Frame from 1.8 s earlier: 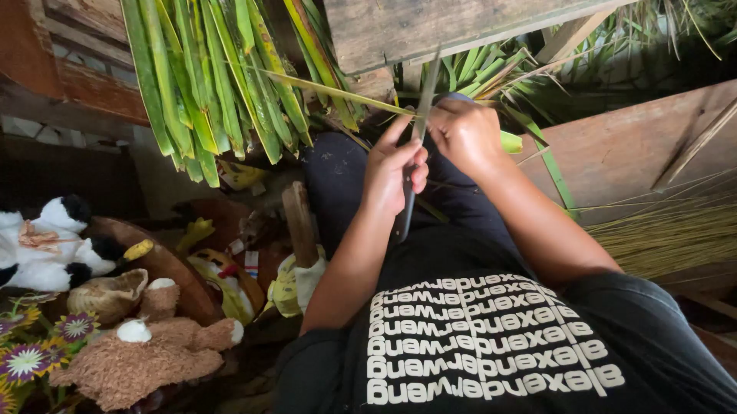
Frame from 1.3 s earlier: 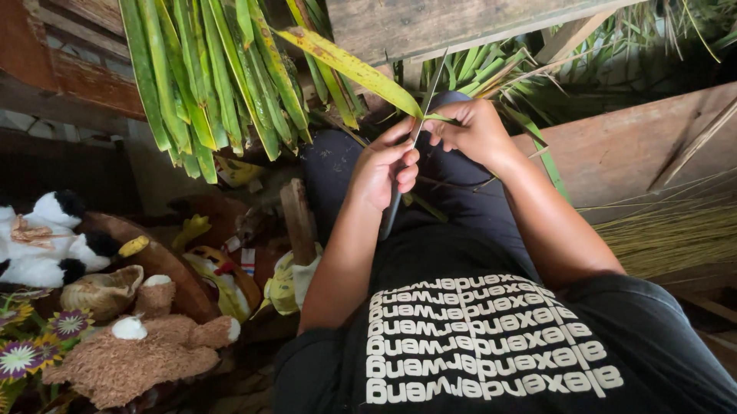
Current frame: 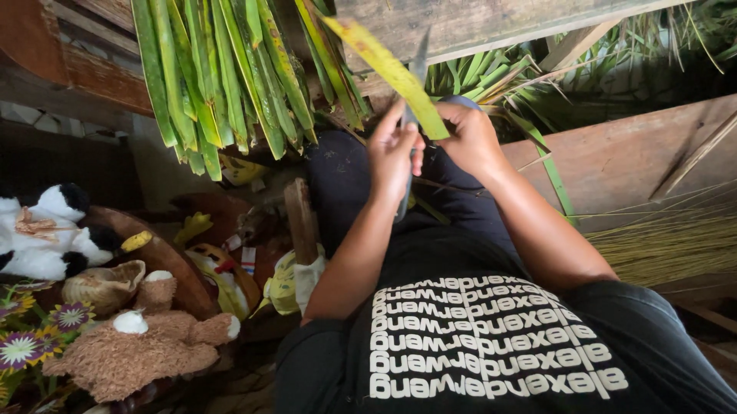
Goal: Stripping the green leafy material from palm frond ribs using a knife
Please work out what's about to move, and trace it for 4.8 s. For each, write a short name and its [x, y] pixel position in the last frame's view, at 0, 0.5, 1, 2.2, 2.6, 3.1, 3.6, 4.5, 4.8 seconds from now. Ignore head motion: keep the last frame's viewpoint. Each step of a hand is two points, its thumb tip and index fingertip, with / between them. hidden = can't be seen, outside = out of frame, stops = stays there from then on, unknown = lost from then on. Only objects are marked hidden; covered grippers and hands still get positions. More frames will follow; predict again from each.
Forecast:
kitchen knife with black handle: [411, 124] [377, 110] [410, 121] [396, 112] [400, 107] [380, 103] [375, 108] [401, 115] [423, 122]
palm leaflet with thin rib: [428, 120] [420, 121] [418, 110] [411, 108] [407, 101] [412, 92] [419, 115] [427, 114] [429, 116]
left hand: [412, 126]/[402, 101] [375, 111]/[364, 90] [413, 126]/[400, 102] [398, 116]/[383, 92] [402, 114]/[390, 89] [382, 111]/[360, 81] [374, 113]/[363, 86] [399, 121]/[392, 93] [422, 133]/[416, 103]
right hand: [427, 140]/[420, 120] [437, 133]/[421, 119] [429, 124]/[414, 113] [423, 115]/[416, 111] [410, 108]/[403, 107] [425, 99]/[418, 98] [447, 130]/[441, 131] [447, 125]/[438, 121] [440, 130]/[431, 123]

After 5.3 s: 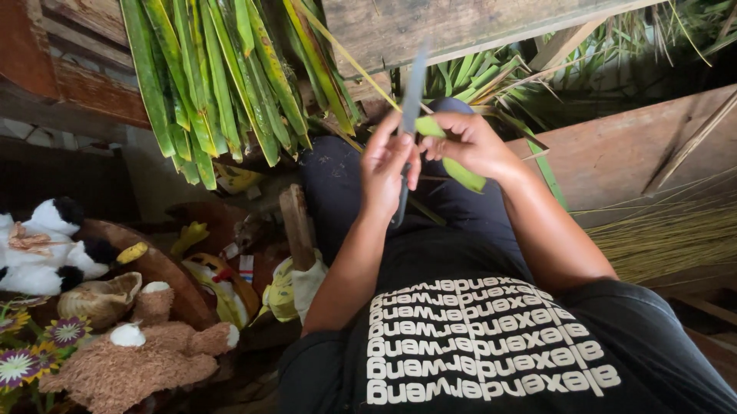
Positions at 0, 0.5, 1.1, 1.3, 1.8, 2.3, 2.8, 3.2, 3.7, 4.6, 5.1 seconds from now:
kitchen knife with black handle: [408, 132] [428, 147] [425, 147] [419, 147] [420, 148] [417, 142] [410, 141] [390, 128] [395, 127] [382, 112] [415, 143]
palm leaflet with thin rib: [420, 124] [435, 116] [429, 119] [427, 127] [428, 127] [425, 125] [421, 127] [412, 133] [413, 125] [407, 129] [424, 124]
left hand: [407, 138]/[400, 105] [427, 152]/[417, 110] [425, 147]/[415, 117] [419, 142]/[416, 122] [418, 147]/[419, 124] [416, 147]/[411, 124] [410, 142]/[404, 119] [391, 129]/[385, 109] [396, 127]/[389, 105] [382, 115]/[382, 94] [419, 142]/[406, 103]
right hand: [428, 144]/[418, 137] [438, 129]/[439, 139] [438, 134]/[443, 135] [438, 137]/[433, 134] [437, 135]/[435, 143] [434, 141]/[428, 148] [433, 143]/[425, 148] [431, 143]/[424, 148] [426, 134]/[415, 133] [417, 136]/[407, 134] [424, 123]/[419, 129]

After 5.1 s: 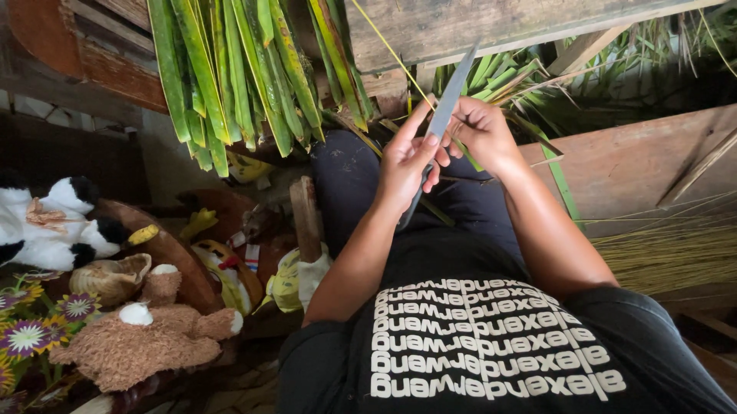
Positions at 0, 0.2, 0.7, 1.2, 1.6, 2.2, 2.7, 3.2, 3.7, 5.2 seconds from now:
kitchen knife with black handle: [433, 138] [431, 136] [411, 122] [411, 123] [429, 131] [411, 122] [411, 121] [407, 121] [390, 113] [419, 130]
left hand: [437, 137]/[427, 97] [432, 137]/[425, 99] [410, 126]/[400, 93] [409, 124]/[399, 90] [429, 135]/[418, 99] [412, 123]/[398, 88] [411, 124]/[403, 93] [407, 125]/[398, 92] [391, 120]/[378, 90] [419, 132]/[408, 96]

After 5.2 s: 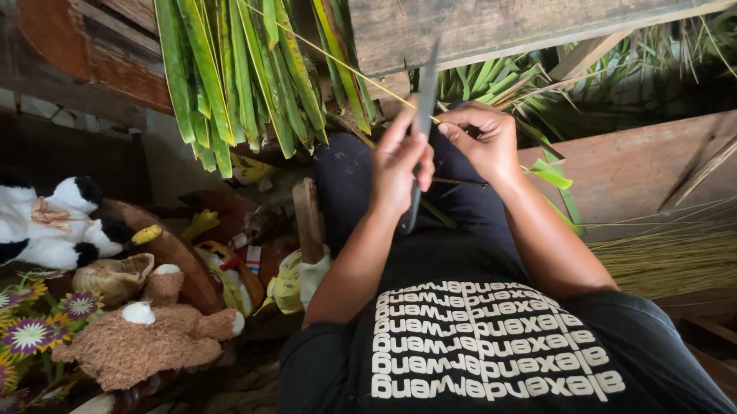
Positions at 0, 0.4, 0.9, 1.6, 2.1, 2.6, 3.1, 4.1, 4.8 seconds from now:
kitchen knife with black handle: [420, 133] [388, 117] [413, 131] [435, 140] [414, 130] [400, 120] [416, 133] [426, 139] [420, 135]
left hand: [421, 136]/[410, 100] [389, 124]/[373, 97] [413, 134]/[403, 102] [436, 145]/[425, 107] [416, 134]/[403, 100] [402, 129]/[387, 94] [417, 136]/[406, 102] [428, 142]/[415, 103] [421, 139]/[410, 104]

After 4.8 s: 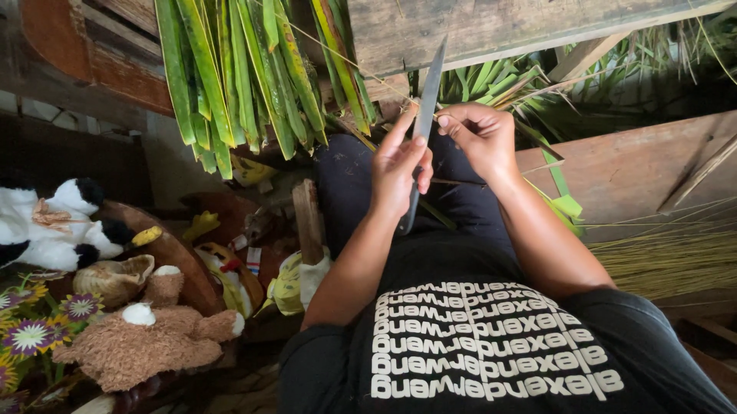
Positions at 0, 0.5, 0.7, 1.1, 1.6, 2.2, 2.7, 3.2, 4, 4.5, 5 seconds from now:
kitchen knife with black handle: [420, 136] [421, 136] [425, 135] [427, 139] [422, 137] [426, 135] [406, 123] [406, 125] [422, 131] [381, 116] [429, 141]
left hand: [422, 140]/[411, 105] [423, 138]/[413, 105] [427, 141]/[416, 104] [430, 142]/[421, 104] [423, 140]/[415, 107] [428, 142]/[421, 110] [406, 130]/[394, 100] [406, 131]/[393, 98] [424, 138]/[414, 104] [382, 120]/[366, 88] [432, 146]/[420, 102]

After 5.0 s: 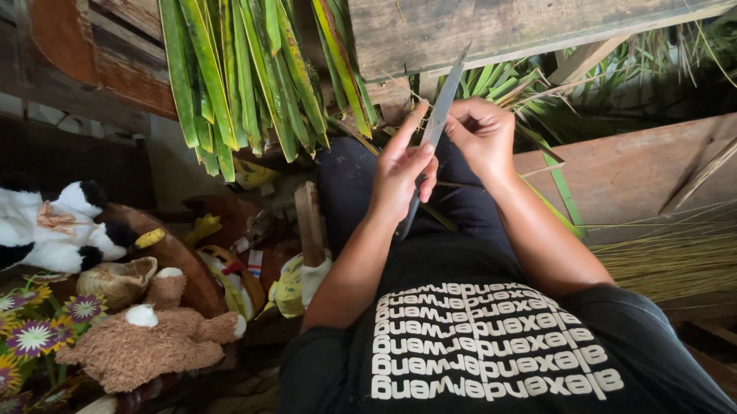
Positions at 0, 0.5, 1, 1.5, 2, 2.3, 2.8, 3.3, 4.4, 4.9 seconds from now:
kitchen knife with black handle: [430, 143] [416, 135] [415, 137] [380, 123] [399, 124] [421, 136] [428, 143] [427, 140] [400, 128] [384, 118]
palm leaflet with thin rib: [448, 120] [440, 120] [439, 121] [447, 119] [443, 128] [444, 123] [447, 127] [444, 128] [436, 130] [437, 133]
left hand: [432, 148]/[420, 104] [418, 142]/[405, 105] [417, 142]/[407, 106] [381, 129]/[361, 98] [399, 125]/[392, 93] [421, 137]/[414, 101] [432, 145]/[425, 108] [428, 146]/[425, 115] [397, 133]/[395, 106] [382, 126]/[373, 97]
right hand: [440, 119]/[441, 116] [435, 122]/[435, 119] [435, 123]/[434, 119] [445, 122]/[444, 118] [440, 132]/[436, 129] [444, 129]/[440, 126] [438, 126]/[435, 132] [436, 125]/[432, 129] [436, 128]/[430, 131] [439, 137]/[433, 136]

